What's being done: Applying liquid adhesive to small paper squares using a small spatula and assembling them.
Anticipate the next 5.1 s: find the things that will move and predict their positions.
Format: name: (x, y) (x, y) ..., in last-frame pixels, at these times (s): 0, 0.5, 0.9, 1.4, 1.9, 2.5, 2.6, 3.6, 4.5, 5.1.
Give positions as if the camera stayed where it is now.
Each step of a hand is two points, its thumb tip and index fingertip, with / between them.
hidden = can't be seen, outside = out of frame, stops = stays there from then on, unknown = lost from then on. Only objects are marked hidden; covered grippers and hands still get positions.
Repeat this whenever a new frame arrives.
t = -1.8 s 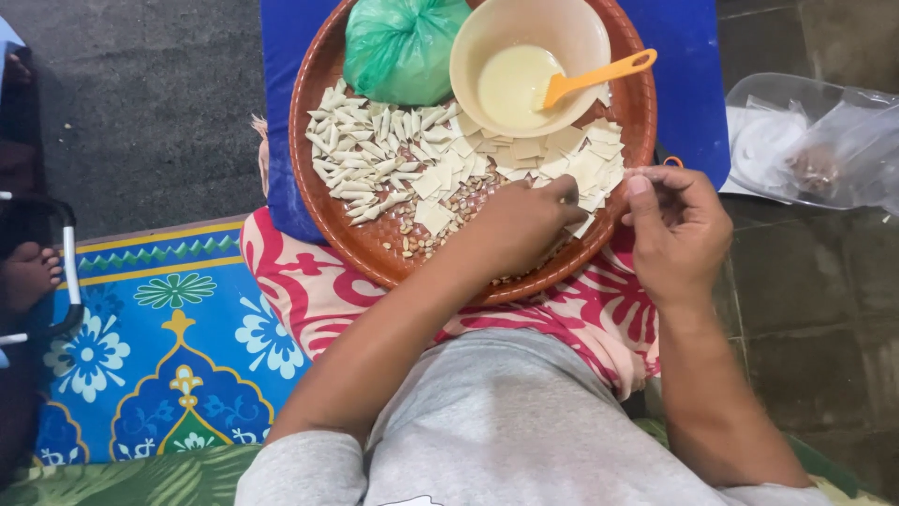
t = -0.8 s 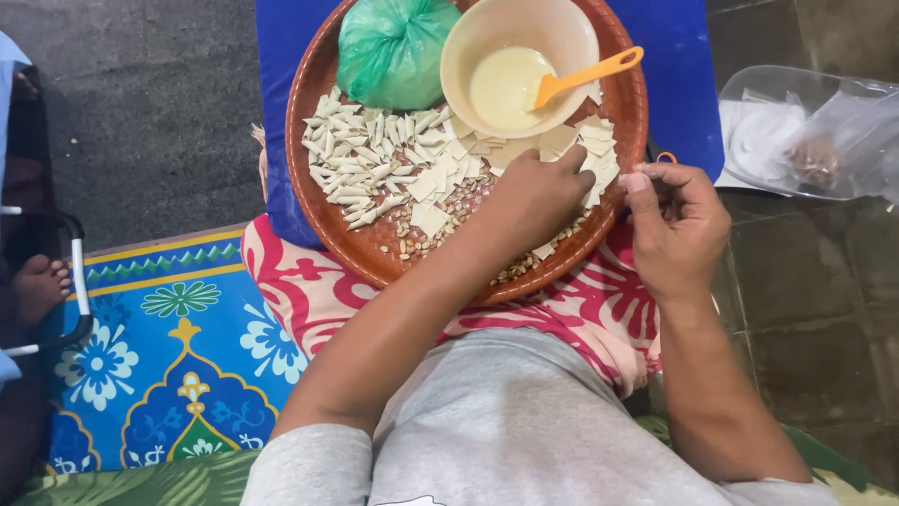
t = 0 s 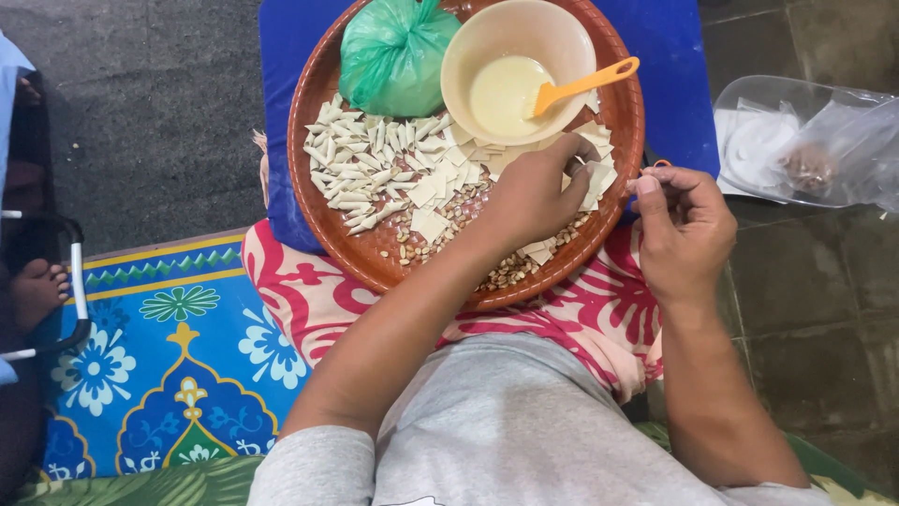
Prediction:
small cream wrapper square: (601, 181) (605, 178) (605, 181) (609, 179) (613, 177) (575, 195) (574, 196) (533, 213) (523, 213) (524, 212)
left hand: (585, 176)/(586, 161) (590, 175)/(594, 164) (590, 181)/(595, 162) (593, 194)/(595, 186) (592, 185)/(594, 179) (557, 205)/(554, 202) (554, 208)/(553, 205) (520, 218)/(525, 214) (518, 217)/(522, 220) (522, 223)/(521, 221)
right hand: (644, 186)/(652, 175) (640, 182)/(641, 183) (639, 180)/(641, 180) (651, 180)/(654, 179) (644, 188)/(651, 180) (586, 195)/(594, 192) (585, 194)/(593, 192) (537, 223)/(539, 217) (531, 214)/(532, 208) (531, 224)/(531, 217)

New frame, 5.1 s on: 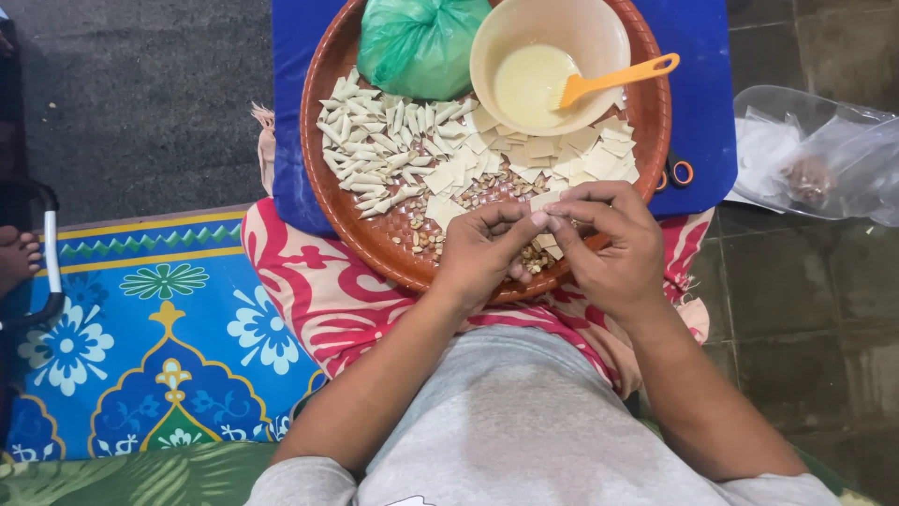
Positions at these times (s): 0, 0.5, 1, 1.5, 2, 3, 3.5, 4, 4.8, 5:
small orange brush: (612, 79) (612, 79) (612, 79) (603, 82) (638, 54) (620, 78) (624, 80) (627, 78) (642, 70) (629, 73)
small cream wrapper square: (544, 204) (544, 212) (524, 183) (503, 77) (522, 62) (534, 49) (541, 51) (544, 56) (547, 58) (540, 67)
left hand: (541, 215)/(537, 214) (541, 220)/(538, 219) (518, 186)/(517, 189) (499, 84)/(492, 88) (512, 59)/(506, 77) (522, 53)/(515, 71) (529, 58)/(519, 75) (534, 64)/(526, 82) (537, 57)/(535, 73) (530, 69)/(531, 78)
right hand: (551, 217)/(552, 209) (549, 220)/(554, 212) (587, 170)/(596, 172) (620, 75)/(618, 62) (659, 71)/(654, 52) (637, 85)/(637, 77) (644, 86)/(641, 79) (650, 84)/(646, 72) (676, 65)/(664, 59) (656, 62)/(653, 54)

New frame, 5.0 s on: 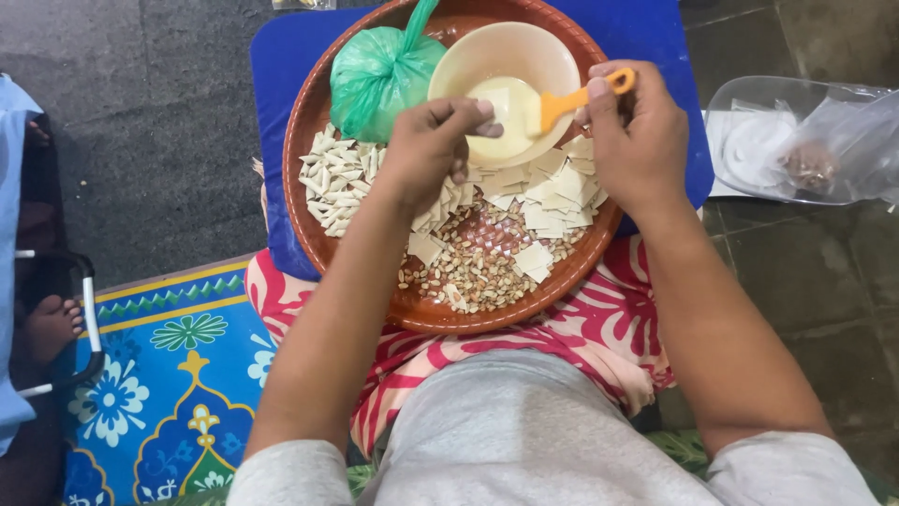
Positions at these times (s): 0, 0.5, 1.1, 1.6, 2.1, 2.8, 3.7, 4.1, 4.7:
small cream wrapper square: (493, 104) (501, 174) (496, 193) (508, 202) (516, 205) (518, 210) (510, 217) (508, 211) (510, 203)
left hand: (482, 108)/(489, 115) (489, 179)/(497, 187) (491, 195)/(498, 203) (505, 206)/(509, 210) (511, 209)/(514, 215) (513, 214)/(516, 219) (500, 223)/(504, 233) (498, 226)/(506, 212) (504, 228)/(507, 201)
right hand: (598, 85)/(596, 78) (513, 196)/(523, 169) (499, 220)/(508, 190) (500, 227)/(505, 189) (511, 222)/(521, 199) (512, 218)/(532, 188) (517, 225)/(535, 191) (512, 219)/(521, 203) (505, 207)/(509, 206)

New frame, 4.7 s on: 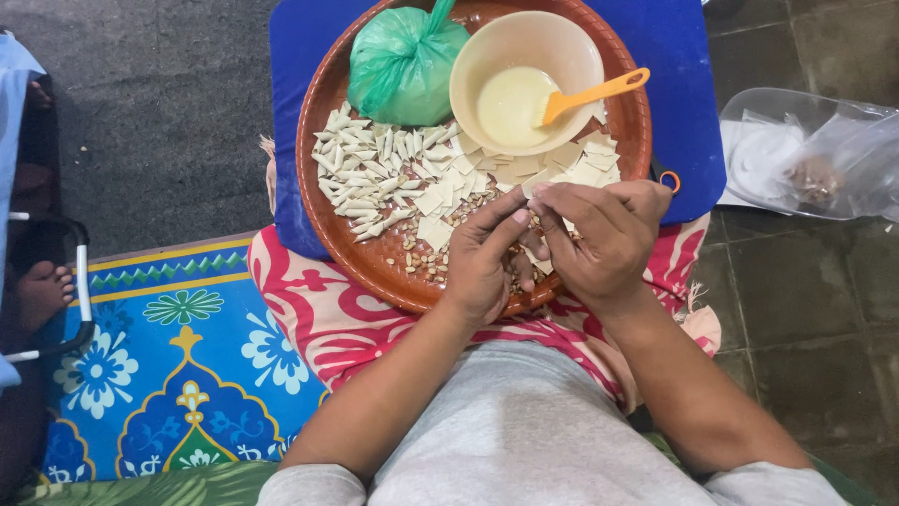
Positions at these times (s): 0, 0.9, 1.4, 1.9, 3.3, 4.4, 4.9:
small cream wrapper square: (534, 190) (536, 184) (536, 191) (539, 197) (536, 202) stops
left hand: (523, 216)/(527, 188) (526, 212)/(527, 186) (527, 213)/(529, 194) (528, 216)/(531, 204) (528, 214)/(527, 209) (533, 216)/(527, 206) (531, 215)/(520, 209)
right hand: (532, 193)/(537, 193) (537, 191)/(541, 184) (537, 197)/(545, 191) (536, 208)/(542, 189) (541, 212)/(550, 199) (554, 215)/(543, 208) (561, 219)/(538, 208)

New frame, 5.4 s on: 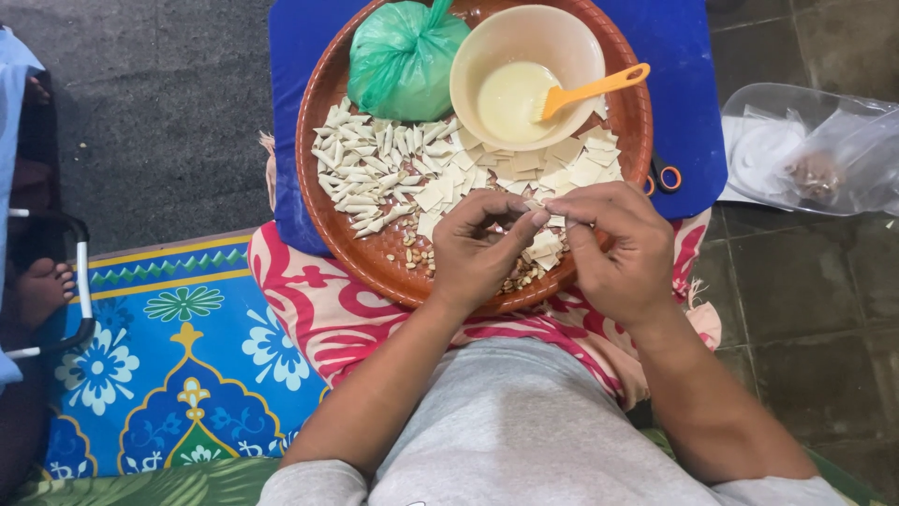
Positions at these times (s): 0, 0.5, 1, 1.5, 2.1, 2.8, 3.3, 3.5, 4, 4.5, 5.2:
small cream wrapper square: (541, 209) (546, 218) (539, 210) (535, 206) (541, 213) (547, 211) (542, 205) (534, 201) (520, 204) (511, 203) (366, 228)
left hand: (536, 214)/(522, 206) (544, 226)/(529, 215) (542, 215)/(530, 204) (531, 211)/(526, 204) (530, 214)/(532, 211) (541, 229)/(534, 216) (537, 223)/(528, 215) (530, 219)/(525, 217) (519, 215)/(508, 212) (506, 220)/(486, 190) (368, 250)/(362, 222)
right hand: (573, 214)/(551, 209) (573, 220)/(554, 219) (569, 220)/(547, 208) (549, 218)/(544, 198) (542, 222)/(547, 206) (557, 209)/(553, 208) (555, 209)/(546, 204) (545, 221)/(539, 202) (544, 220)/(537, 206) (544, 223)/(535, 211) (552, 218)/(542, 212)

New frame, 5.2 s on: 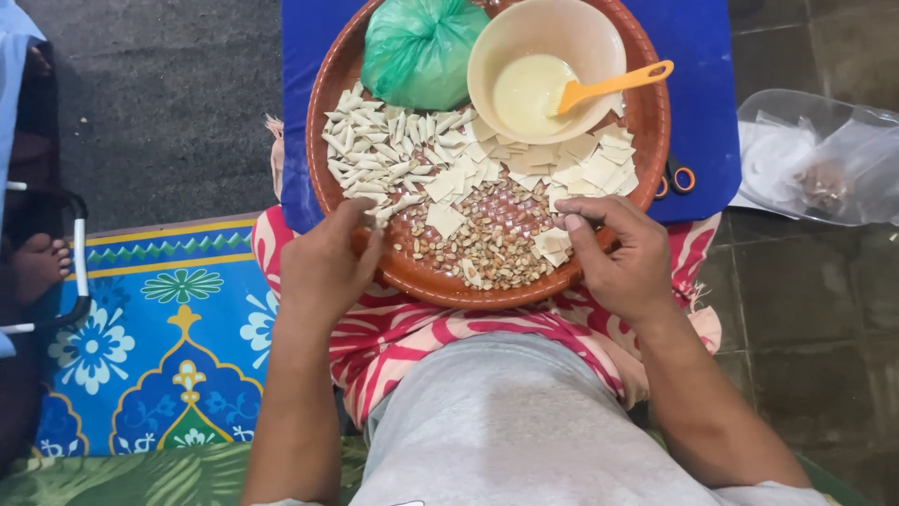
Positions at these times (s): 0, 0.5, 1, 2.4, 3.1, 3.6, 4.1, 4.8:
small cream wrapper square: (377, 215) (386, 226) (385, 235) stops
left hand: (377, 238)/(372, 208) (373, 239)/(378, 221) (356, 203)/(351, 199) (491, 262)/(490, 253) (487, 261)/(485, 243) (490, 277)/(497, 255) (505, 260)/(500, 230) (498, 263)/(498, 259)
right hand: (569, 215)/(559, 207) (573, 213)/(562, 205) (576, 219)/(568, 213) (537, 255)/(530, 243) (509, 275)/(499, 238) (528, 271)/(508, 258) (521, 269)/(507, 247) (530, 271)/(520, 257)

